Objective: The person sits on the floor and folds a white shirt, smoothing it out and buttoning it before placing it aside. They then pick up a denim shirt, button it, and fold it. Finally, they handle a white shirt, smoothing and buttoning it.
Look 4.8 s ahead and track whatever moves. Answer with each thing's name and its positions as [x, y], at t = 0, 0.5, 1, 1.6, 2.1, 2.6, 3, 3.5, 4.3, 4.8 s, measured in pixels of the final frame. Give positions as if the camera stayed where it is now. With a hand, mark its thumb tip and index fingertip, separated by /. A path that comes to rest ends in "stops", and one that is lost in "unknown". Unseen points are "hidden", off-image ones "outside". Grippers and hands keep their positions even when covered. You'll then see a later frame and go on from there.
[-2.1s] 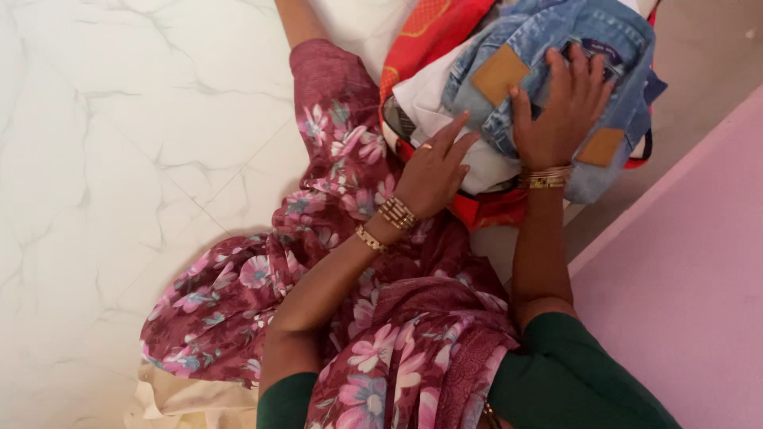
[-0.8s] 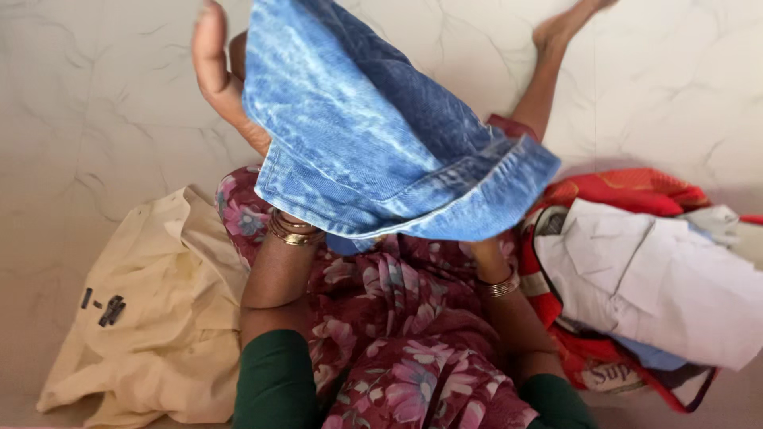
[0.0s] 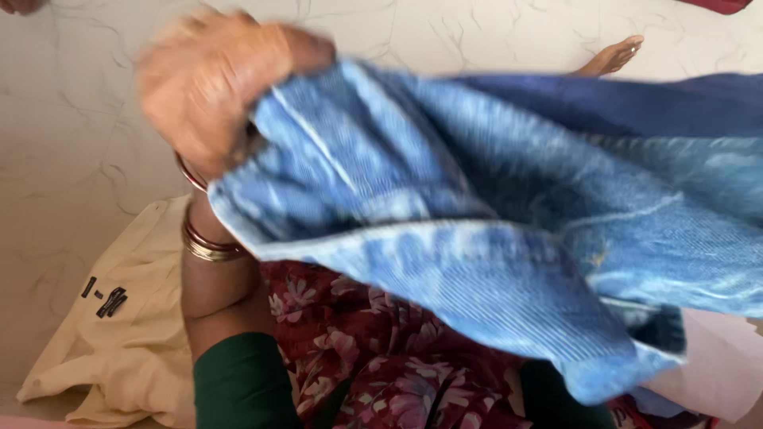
blue denim shirt: [501, 203] [405, 119] [402, 144] [399, 168] [402, 168] [405, 141] [404, 126] [407, 126] [406, 116] [408, 113]
left hand: [325, 89]/[283, 37] [391, 63]/[377, 22] [360, 193]/[360, 184] [361, 224]/[358, 226] [402, 204]/[392, 201] [400, 214]/[393, 213] stops
right hand: [485, 124]/[489, 100] [428, 93]/[438, 63] [417, 204]/[410, 185] [431, 227]/[432, 228] [408, 230]/[409, 230] [403, 207]/[401, 202] [400, 214]/[404, 210] stops

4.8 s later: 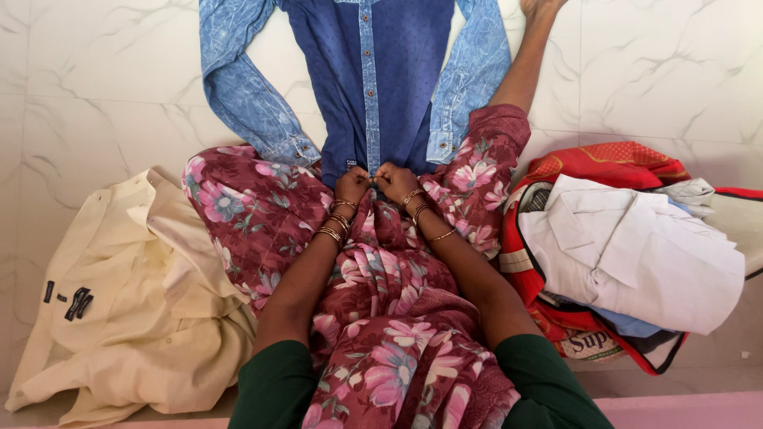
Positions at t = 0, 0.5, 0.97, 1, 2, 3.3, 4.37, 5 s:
blue denim shirt: [370, 66] [367, 64] [367, 63] [366, 63] [372, 112] [368, 96] [362, 76] [372, 79]
left hand: [372, 179]/[367, 177] [372, 178]/[369, 176] [371, 179]/[368, 178] [371, 179]/[368, 178] [377, 157]/[365, 153] [381, 156]/[373, 158] [377, 166]/[374, 165] [378, 166]/[375, 163]
right hand: [376, 180]/[380, 175] [376, 180]/[381, 177] [374, 180]/[381, 179] [374, 180]/[381, 179] [392, 206]/[396, 208] [386, 183]/[388, 182] [376, 173]/[381, 168] [380, 175]/[383, 171]

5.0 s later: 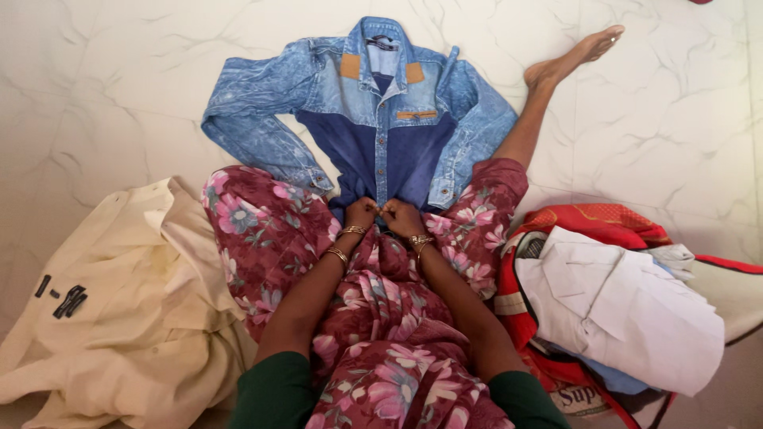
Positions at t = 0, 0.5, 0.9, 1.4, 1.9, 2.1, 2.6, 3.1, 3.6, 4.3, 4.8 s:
blue denim shirt: [381, 125] [377, 126] [378, 121] [375, 125] [377, 144] [380, 149] [379, 151] [374, 130] [370, 133] stops
left hand: [380, 203]/[378, 201] [378, 206]/[375, 202] [377, 206]/[373, 203] [376, 206]/[373, 203] [354, 185]/[351, 187] [350, 208]/[348, 210] [376, 187]/[376, 186] [382, 191]/[377, 192] [377, 198]/[376, 198] [375, 200]/[376, 200] [382, 201]/[380, 198]
right hand: [381, 213]/[385, 209] [380, 212]/[384, 214] [379, 209]/[384, 209] [382, 207]/[388, 197] [419, 202]/[415, 186] [421, 206]/[419, 194] [390, 205]/[393, 202] [378, 211]/[386, 209] [379, 198]/[379, 194] [379, 205]/[383, 203] [380, 201]/[381, 201]

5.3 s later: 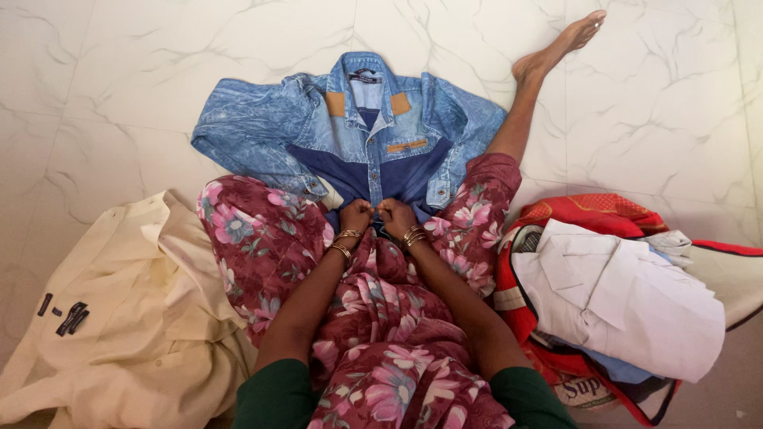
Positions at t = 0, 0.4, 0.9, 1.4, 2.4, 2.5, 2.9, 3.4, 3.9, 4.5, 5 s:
left hand: [374, 207]/[372, 206] [377, 205]/[373, 204] [374, 207]/[373, 205] [375, 203]/[370, 201] [373, 183]/[370, 186] [375, 189]/[372, 190] [380, 200]/[372, 202] [378, 206]/[371, 201] [379, 206]/[372, 200] [376, 204]/[372, 200] [375, 191]/[371, 188]
right hand: [378, 210]/[381, 206] [377, 211]/[380, 205] [377, 213]/[379, 208] [377, 216]/[381, 201] [375, 230]/[378, 221] [375, 229]/[377, 220] [382, 199]/[383, 195] [376, 206]/[382, 206] [377, 207]/[382, 205] [380, 206]/[382, 202] [379, 198]/[384, 196]

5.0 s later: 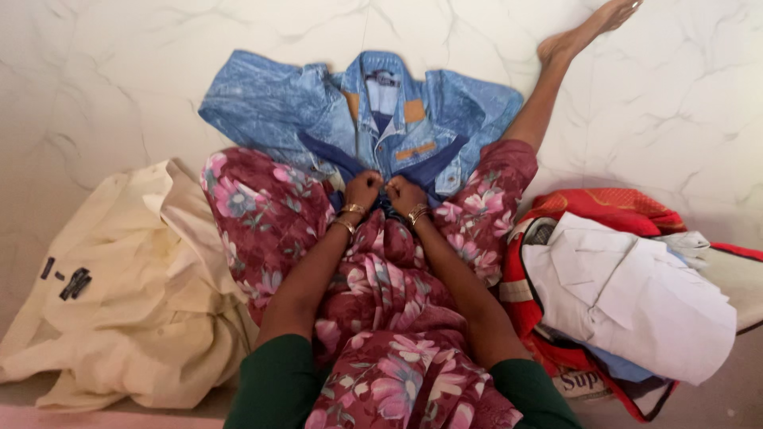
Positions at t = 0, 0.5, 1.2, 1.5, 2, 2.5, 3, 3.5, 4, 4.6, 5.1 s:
blue denim shirt: [377, 131] [379, 147] [372, 142] [369, 145] [376, 149] [381, 148] [379, 150] [383, 149] [383, 147] [370, 141] [18, 375]
left hand: [382, 179]/[378, 175] [387, 166]/[381, 165] [389, 184]/[383, 182] [381, 179]/[377, 176] [387, 187]/[382, 182] [384, 187]/[382, 186] [384, 186]/[383, 183] [383, 188]/[382, 182] [385, 184]/[380, 178] [390, 142]/[381, 128] [81, 256]/[75, 236]
right hand: [386, 185]/[391, 184] [388, 200]/[393, 198] [391, 184]/[389, 174] [388, 187]/[387, 177] [383, 187]/[386, 186] [383, 187]/[389, 188] [385, 190]/[389, 186] [385, 188]/[388, 187] [401, 178]/[405, 175] [422, 155]/[433, 139] [253, 187]/[257, 159]

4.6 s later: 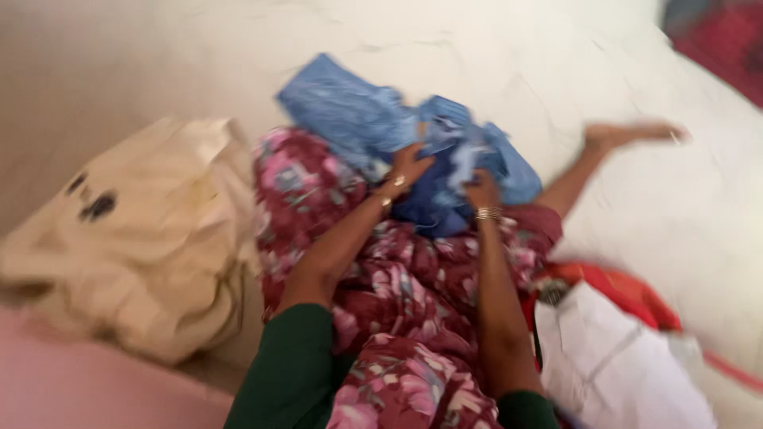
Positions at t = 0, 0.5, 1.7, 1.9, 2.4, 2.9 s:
blue denim shirt: [423, 149] [135, 239] [6, 282] [40, 274] [118, 211] [266, 249]
left hand: [434, 157]/[429, 142] [192, 157]/[192, 136] [51, 237]/[9, 228] [94, 252]/[37, 244] [87, 234]/[56, 236] [367, 223]/[380, 202]
right hand: [459, 178]/[473, 166] [340, 149]/[351, 125] [135, 264]/[76, 242] [144, 297]/[105, 273] [200, 262]/[176, 238] [435, 248]/[438, 229]

